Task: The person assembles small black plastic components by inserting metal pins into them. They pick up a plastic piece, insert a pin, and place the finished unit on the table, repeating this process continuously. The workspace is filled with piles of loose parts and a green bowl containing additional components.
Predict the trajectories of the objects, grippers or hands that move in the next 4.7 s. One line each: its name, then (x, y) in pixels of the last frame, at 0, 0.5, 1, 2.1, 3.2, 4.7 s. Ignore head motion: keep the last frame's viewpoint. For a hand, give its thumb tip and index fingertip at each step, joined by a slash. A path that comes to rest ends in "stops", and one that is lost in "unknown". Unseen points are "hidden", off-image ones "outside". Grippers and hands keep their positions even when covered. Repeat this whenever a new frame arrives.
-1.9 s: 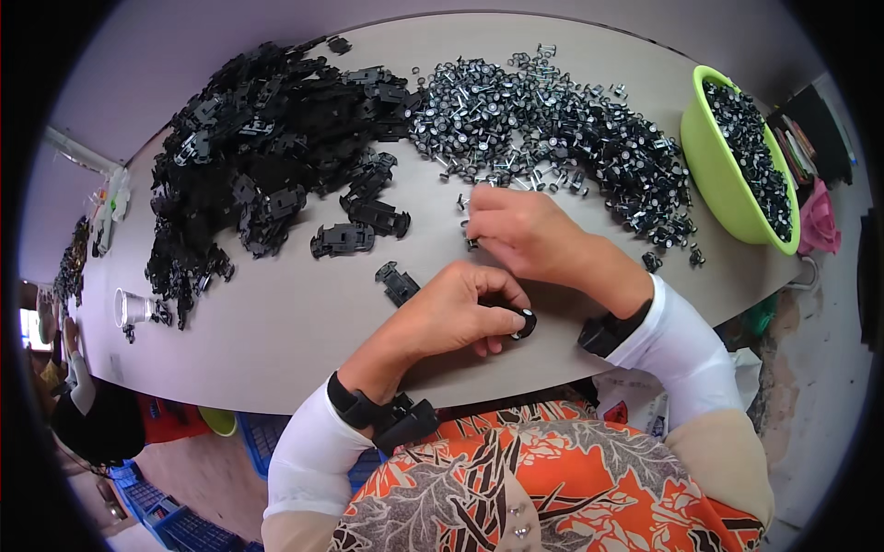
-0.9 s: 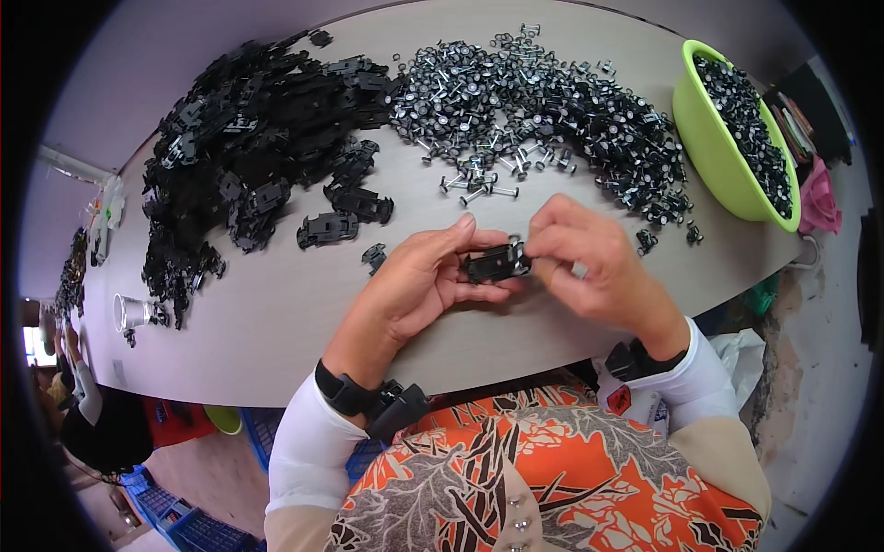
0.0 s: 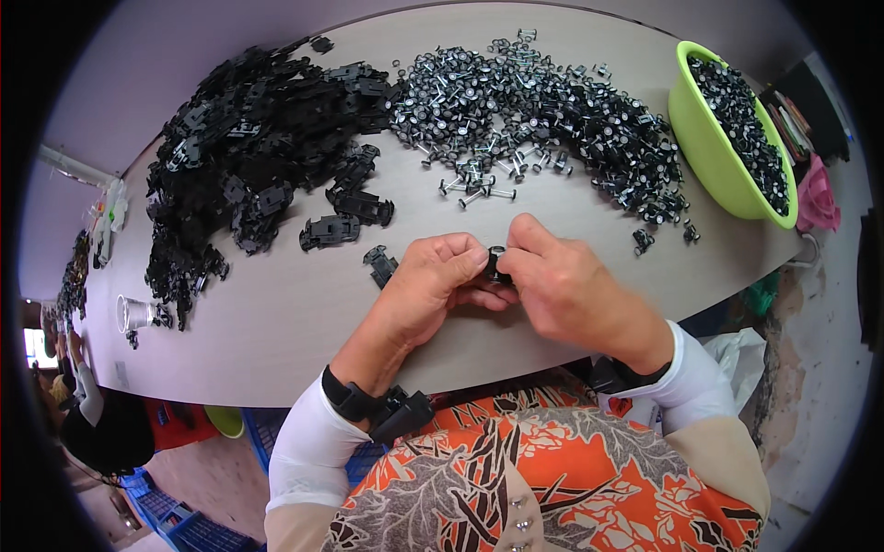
black toy car chassis: (496, 265) (430, 342) hidden hidden hidden hidden
black toy car chassis: (381, 266) (381, 266) (381, 266) (483, 235) (498, 269) (509, 265)
metal axle with wheels: (501, 193) (501, 193) (501, 193) (538, 227) (520, 257) (521, 260)
small black wheeled motor: (497, 262) (452, 350) hidden hidden hidden hidden
left hand: (483, 246)/(488, 270) (429, 347)/(401, 339) (280, 420)/(272, 423) (478, 224)/(472, 205) (507, 246)/(505, 249) (505, 257)/(505, 243)
right hand: (515, 283)/(519, 279) (513, 337)/(506, 320) (566, 217)/(570, 212) (538, 246)/(533, 222) (531, 274)/(507, 235) (631, 258)/(635, 249)

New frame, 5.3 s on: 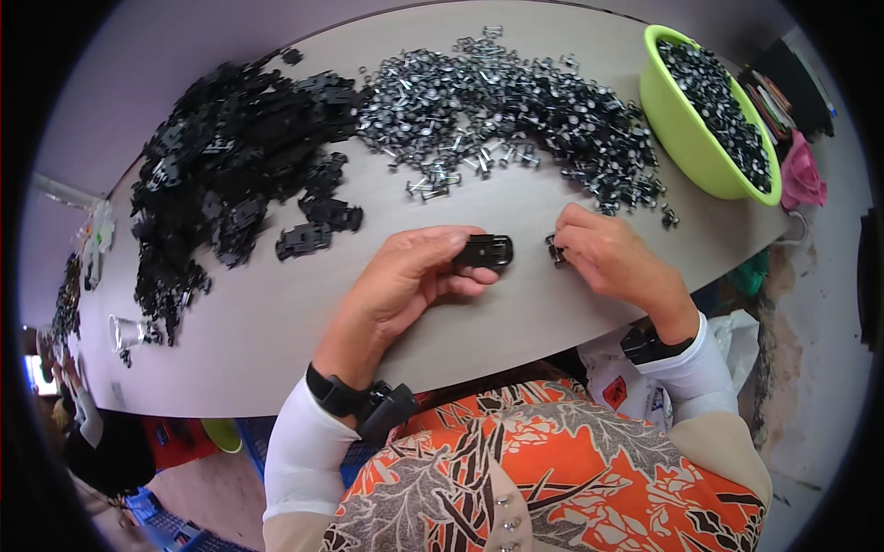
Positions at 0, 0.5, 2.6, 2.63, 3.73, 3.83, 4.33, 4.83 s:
black toy car chassis: (304, 241) (304, 241) (340, 238) (341, 237) (452, 264) (455, 268) (455, 285) (463, 284)
metal axle with wheels: hidden hidden (428, 203) (433, 209) (493, 239) (475, 264) (473, 287) (478, 285)
small black wheeled motor: (555, 250) (478, 258) hidden hidden hidden hidden hidden hidden
left hand: (463, 235)/(483, 236) (460, 244)/(461, 261) (351, 250)/(341, 233) (355, 246)/(343, 229) (457, 262)/(452, 259) (460, 258)/(454, 260) (459, 255)/(458, 267) (461, 261)/(469, 262)
right hand: (568, 252)/(561, 248) (498, 267)/(489, 264) (435, 216)/(444, 196) (438, 217)/(445, 197) (505, 257)/(485, 227) (495, 275)/(463, 237) (476, 295)/(451, 268) (612, 168)/(605, 157)

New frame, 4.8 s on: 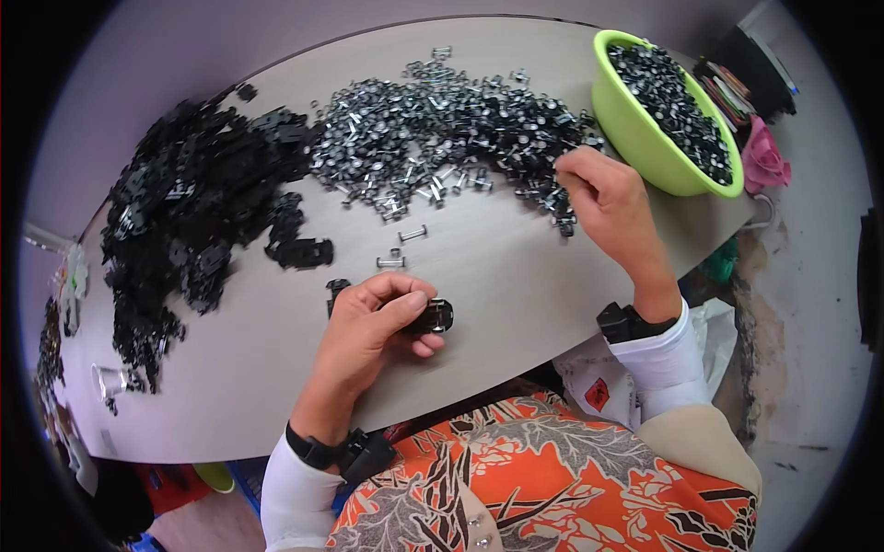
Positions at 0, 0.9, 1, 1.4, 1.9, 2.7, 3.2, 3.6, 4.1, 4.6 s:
black toy car chassis: (425, 316) (447, 298) (441, 297) (438, 297) (423, 319) (283, 481) hidden hidden hidden hidden
black toy car chassis: (337, 294) (337, 294) (337, 294) (337, 294) (337, 294) (337, 294) (337, 294) (353, 289) (409, 268) (416, 287)
metal axle with wheels: (391, 262) (391, 262) (391, 262) (391, 262) (391, 262) (403, 268) (409, 272) (417, 273) (429, 274) (426, 284)
small black wheeled motor: (564, 168) (461, 290) (450, 296) (446, 295) (375, 383) (297, 478) hidden hidden hidden hidden
left hand: (421, 294)/(429, 292) (433, 301)/(453, 277) (431, 295)/(450, 280) (421, 281)/(436, 292) (421, 315)/(415, 325) (273, 475)/(248, 455) (271, 435)/(265, 439) (358, 298)/(338, 293) (409, 249)/(395, 243) (413, 263)/(416, 276)
right hand: (566, 182)/(558, 173) (472, 292)/(471, 283) (461, 298)/(462, 292) (462, 298)/(461, 296) (441, 338)/(444, 330) (414, 267)/(394, 261) (432, 276)/(411, 263) (450, 289)/(441, 278) (442, 286)/(428, 258) (442, 291)/(422, 266)

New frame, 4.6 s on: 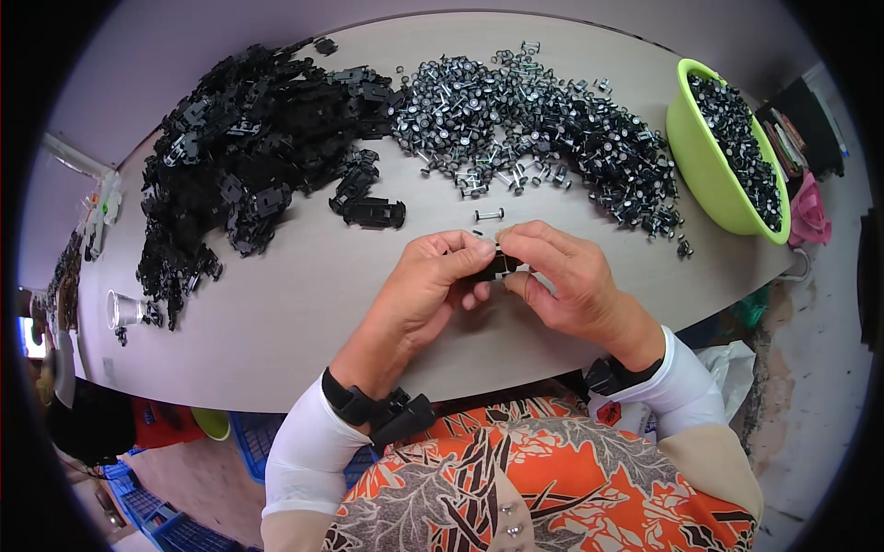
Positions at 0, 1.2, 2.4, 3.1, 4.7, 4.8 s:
black toy car chassis: (492, 266) (497, 300) (515, 283) (517, 299) hidden hidden
metal axle with wheels: (503, 265) (511, 301) (528, 284) hidden hidden hidden
metal axle with wheels: (511, 267) (511, 267) (511, 267) (511, 267) (500, 280) (501, 281)
small black wheeled motor: hidden hidden (586, 261) (528, 294) hidden hidden
left hand: (487, 243)/(486, 257) (490, 256)/(492, 281) (507, 281)/(518, 271) (502, 276)/(527, 287) (298, 399)/(286, 397) (308, 367)/(296, 361)
right hand: (510, 276)/(501, 247) (501, 321)/(509, 287) (595, 271)/(590, 252) (546, 300)/(543, 296) (496, 287)/(499, 267) (498, 285)/(501, 264)

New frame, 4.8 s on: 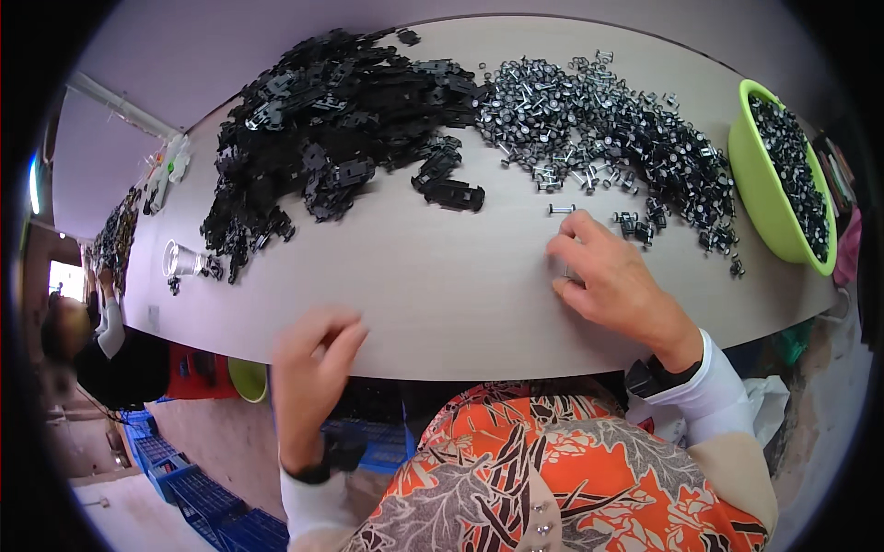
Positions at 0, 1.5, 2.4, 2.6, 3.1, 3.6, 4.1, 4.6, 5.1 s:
black toy car chassis: (454, 195) (563, 265) (575, 285) (587, 285) (580, 293) (578, 265) (592, 279) (597, 281) (585, 287)
metal axle with wheels: (566, 273) (583, 267) (593, 287) (604, 285) (593, 301) (588, 260) hidden hidden hidden
small black wheeled motor: (644, 233) (644, 233) (644, 233) (644, 233) (644, 233) (655, 244) (626, 261) (618, 278) (589, 288)
left hand: (368, 331)/(357, 324) (564, 246)/(566, 258) (573, 268)/(584, 271) (578, 268)/(589, 273) (580, 274)/(584, 287) (565, 247)/(578, 266) (580, 288)/(587, 288) (578, 270)/(591, 282) (574, 267)/(577, 301)
right hand: (563, 278)/(568, 258) (579, 289)/(580, 253) (578, 304)/(591, 274) (583, 306)/(603, 273) (581, 310)/(593, 276) (652, 255)/(648, 236) (624, 274)/(629, 261) (622, 290)/(625, 280) (602, 304)/(604, 305)

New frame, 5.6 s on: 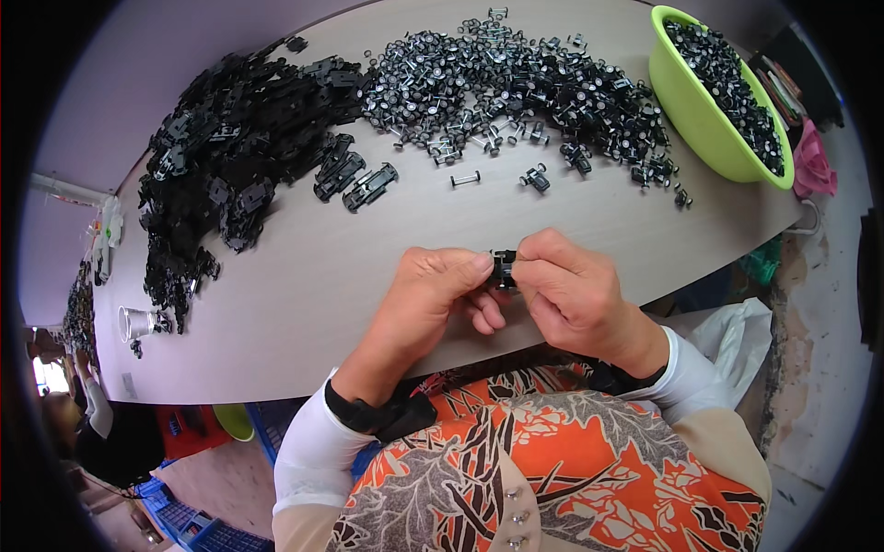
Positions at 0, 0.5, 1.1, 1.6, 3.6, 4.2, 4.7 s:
black toy car chassis: (500, 269) (464, 295) (319, 425) hidden hidden hidden hidden
black toy car chassis: (370, 186) (370, 186) (370, 186) (367, 187) (470, 247) (469, 240) (475, 245)
metal axle with wheels: (466, 179) (466, 179) hidden hidden (491, 242) (484, 237) (489, 244)
small black wheeled motor: (536, 178) (536, 178) (536, 178) (536, 178) (536, 178) (534, 186) (549, 211)
left hand: (486, 254)/(503, 283) (475, 308)/(468, 321) (320, 436)/(306, 437) (357, 203)/(351, 181) (465, 220)/(471, 232) (463, 214)/(468, 220) (468, 226)/(475, 226)
right hand: (528, 281)/(529, 284) (485, 316)/(476, 308) (458, 186)/(466, 185) (472, 212)/(476, 212) (493, 258)/(480, 223) (545, 197)/(539, 189) (555, 199)/(560, 201)

